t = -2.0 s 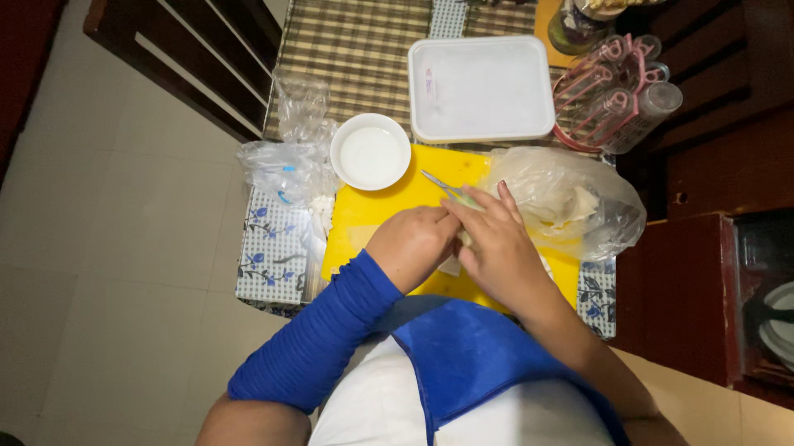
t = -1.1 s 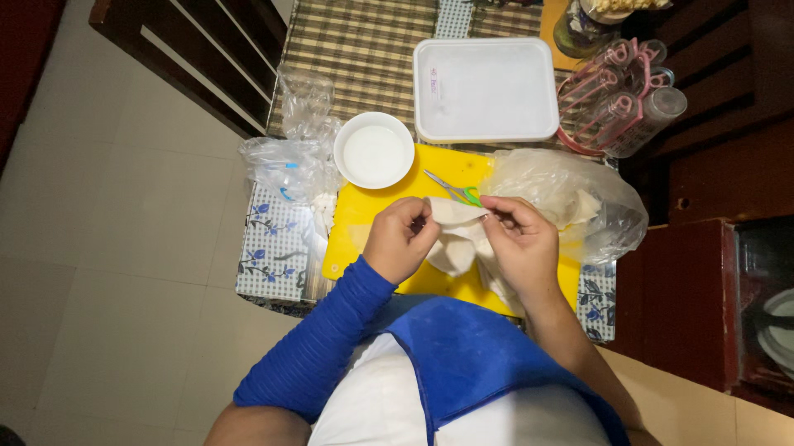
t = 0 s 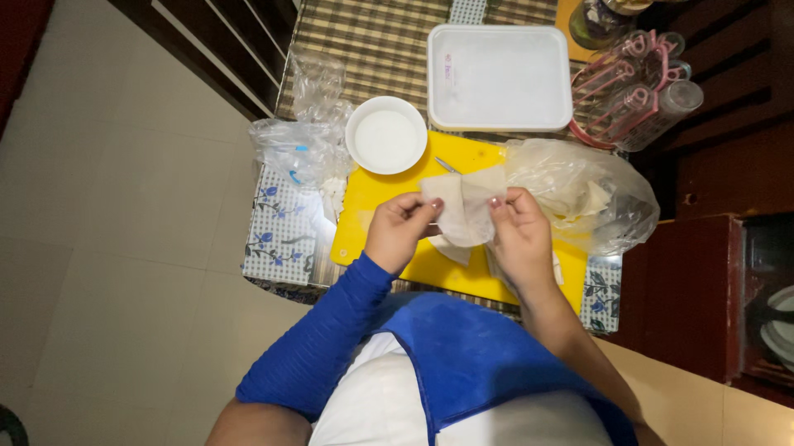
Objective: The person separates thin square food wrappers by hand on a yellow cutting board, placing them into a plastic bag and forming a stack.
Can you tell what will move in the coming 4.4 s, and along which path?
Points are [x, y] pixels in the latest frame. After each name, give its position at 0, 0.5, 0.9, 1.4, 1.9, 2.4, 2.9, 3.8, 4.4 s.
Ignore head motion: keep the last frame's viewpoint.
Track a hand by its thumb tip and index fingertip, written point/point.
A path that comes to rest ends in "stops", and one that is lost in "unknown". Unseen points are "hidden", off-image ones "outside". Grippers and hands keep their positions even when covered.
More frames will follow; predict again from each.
thin translucent wrapper sheet: [476, 206] [436, 202] [402, 203] [421, 229] [381, 222] [377, 223] [368, 220] stops
thin pale wrapper sheet: [444, 202] [397, 204] [368, 205] [263, 187] [288, 202] [313, 207] [344, 218] [421, 234] [458, 212]
left hand: [437, 205]/[442, 204] [368, 203]/[381, 191] [329, 197]/[337, 192] [240, 186]/[247, 182] [270, 199]/[280, 195] [297, 199]/[304, 201] [334, 210]/[339, 213] [401, 248]/[407, 244] [428, 226]/[431, 223]
right hand: [494, 202]/[488, 200] [488, 197]/[478, 183] [468, 197]/[463, 183] [448, 221]/[447, 214] [416, 216]/[412, 207] [415, 235]/[410, 236] [406, 248]/[404, 245] [440, 226]/[452, 191] [481, 218]/[477, 213]

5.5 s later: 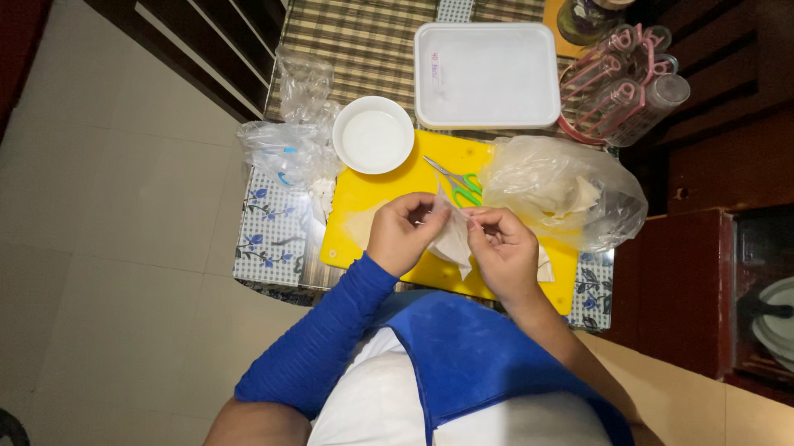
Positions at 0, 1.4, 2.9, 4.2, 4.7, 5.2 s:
thin translucent wrapper sheet: [359, 227] [359, 227] [359, 227] [476, 232] [591, 177] hidden
thin pale wrapper sheet: [452, 234] [441, 201] [375, 223] [475, 236] [571, 180] [566, 185]
wedge-shaped stack of wrappers: [447, 233] [447, 233] [447, 233] [447, 233] [447, 233] [467, 216]
left hand: [446, 214]/[443, 208] [389, 212]/[394, 207] [331, 223]/[329, 222] [402, 229]/[409, 217] [527, 173]/[562, 142] [452, 200]/[447, 179]
right hand: [472, 226]/[472, 219] [499, 202]/[494, 194] [403, 234]/[412, 227] [481, 246]/[481, 227] [579, 187]/[583, 168] [603, 176]/[604, 155]

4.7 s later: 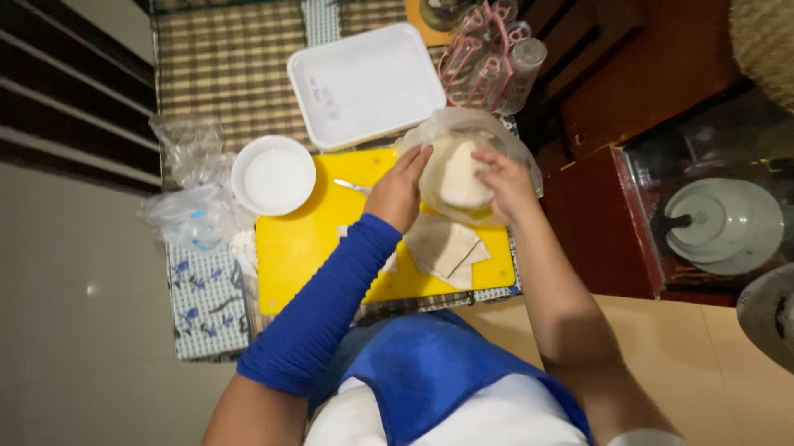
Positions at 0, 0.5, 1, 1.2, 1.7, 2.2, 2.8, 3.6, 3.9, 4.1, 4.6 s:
wedge-shaped stack of wrappers: [388, 260] [380, 235] [381, 234] [372, 219] [365, 220] [393, 216] [400, 220] [408, 224] [409, 230] [413, 230] [421, 230]
left hand: [411, 183]/[431, 145] [365, 221]/[353, 203] [369, 228]/[364, 224] [350, 221]/[345, 214] [331, 234]/[331, 218] [379, 241]/[382, 228] [379, 244]/[384, 230] [403, 259]/[402, 231] [413, 265]/[403, 234] [412, 264]/[405, 239] [409, 268]/[407, 251]
right hand: [478, 174]/[476, 155] [499, 155]/[495, 135] [454, 221]/[449, 209] [435, 242]/[425, 223] [426, 233]/[417, 230] [416, 263]/[411, 254] [411, 269]/[411, 241] [421, 254]/[420, 235] [426, 249]/[422, 241] [425, 256]/[418, 237] [430, 258]/[427, 252]

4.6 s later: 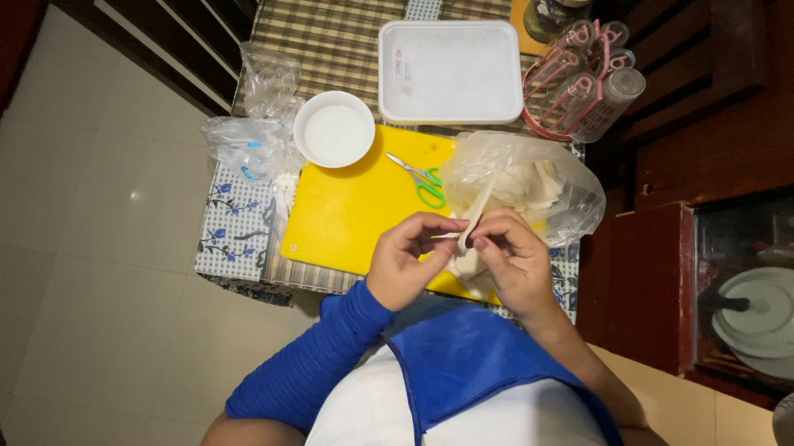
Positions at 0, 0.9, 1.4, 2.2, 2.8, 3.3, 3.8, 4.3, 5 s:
wedge-shaped stack of wrappers: [475, 213] [474, 211] [477, 202] [466, 201] [425, 211] [365, 191] [340, 213] [364, 222] [374, 232]
wedge-shaped stack of wrappers: hidden hidden hidden hidden [438, 211] [426, 208] [384, 228] [363, 212] [408, 238]
left hand: [454, 245]/[456, 229] [455, 247]/[455, 228] [456, 246]/[453, 224] [446, 237]/[446, 234] [419, 208]/[435, 205] [327, 181]/[354, 176] [309, 196]/[333, 190] [352, 218]/[371, 207] [357, 212]/[376, 208]
right hand: [477, 243]/[476, 236] [476, 250]/[487, 227] [471, 256]/[484, 227] [465, 239]/[474, 222] [458, 221]/[460, 218] [474, 227]/[477, 229] [432, 229]/[403, 215] [388, 234]/[386, 214] [436, 225]/[444, 198]

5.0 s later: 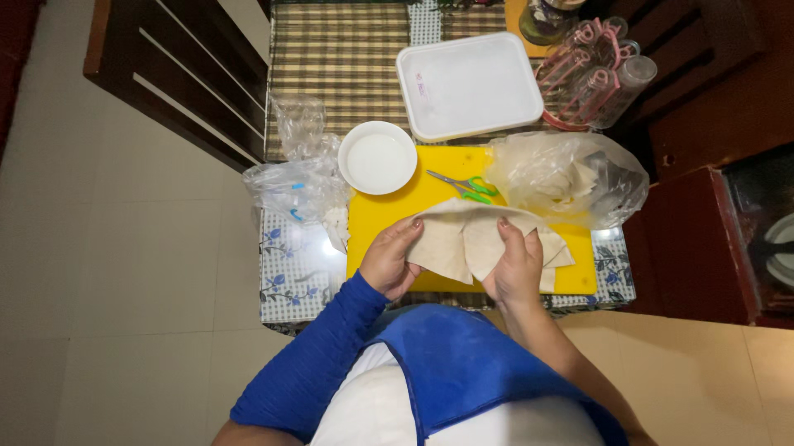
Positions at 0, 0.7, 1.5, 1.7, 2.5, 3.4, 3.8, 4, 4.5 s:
wedge-shaped stack of wrappers: [439, 243] [437, 233] [370, 204] [377, 211] [427, 265] [441, 256] stops
wedge-shaped stack of wrappers: [490, 239] [447, 229] [504, 218] [499, 230] [523, 237] stops
left hand: [419, 227]/[434, 221] [430, 236]/[440, 223] [337, 204]/[356, 196] [339, 208]/[361, 195] [404, 256]/[422, 257] [436, 248]/[433, 229] [431, 245]/[430, 237] stops
right hand: [501, 226]/[502, 201] [455, 240]/[464, 215] [543, 210]/[540, 209] [535, 215]/[533, 214] [451, 238]/[447, 227] [457, 227]/[448, 226] [446, 244]/[442, 230] [440, 250]/[437, 234] [442, 253]/[440, 236]

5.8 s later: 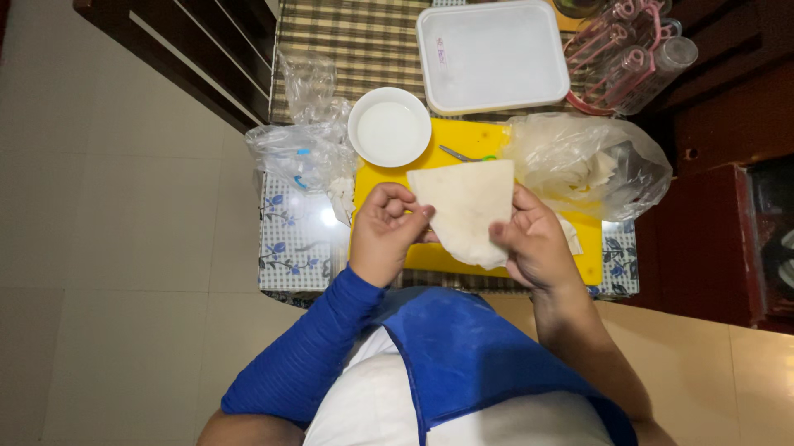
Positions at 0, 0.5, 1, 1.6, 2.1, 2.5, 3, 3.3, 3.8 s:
wedge-shaped stack of wrappers: [465, 211] [455, 201] [486, 206] [465, 204] [466, 211] [457, 224] [460, 223] [461, 220] [460, 208]
left hand: [427, 210]/[412, 199] [416, 204]/[412, 195] [439, 236]/[443, 232] [451, 230]/[451, 217] [453, 228]/[450, 220] [445, 219]/[441, 217] [446, 216]/[443, 213] [459, 226]/[453, 214] [433, 213]/[427, 214]
right hand: [495, 227]/[489, 186] [467, 240]/[468, 207] [491, 218]/[486, 214] [466, 227]/[462, 224] [465, 230]/[465, 225] [468, 230]/[468, 228] [466, 224]/[473, 223] [465, 221]/[473, 204] [483, 209]/[490, 193]

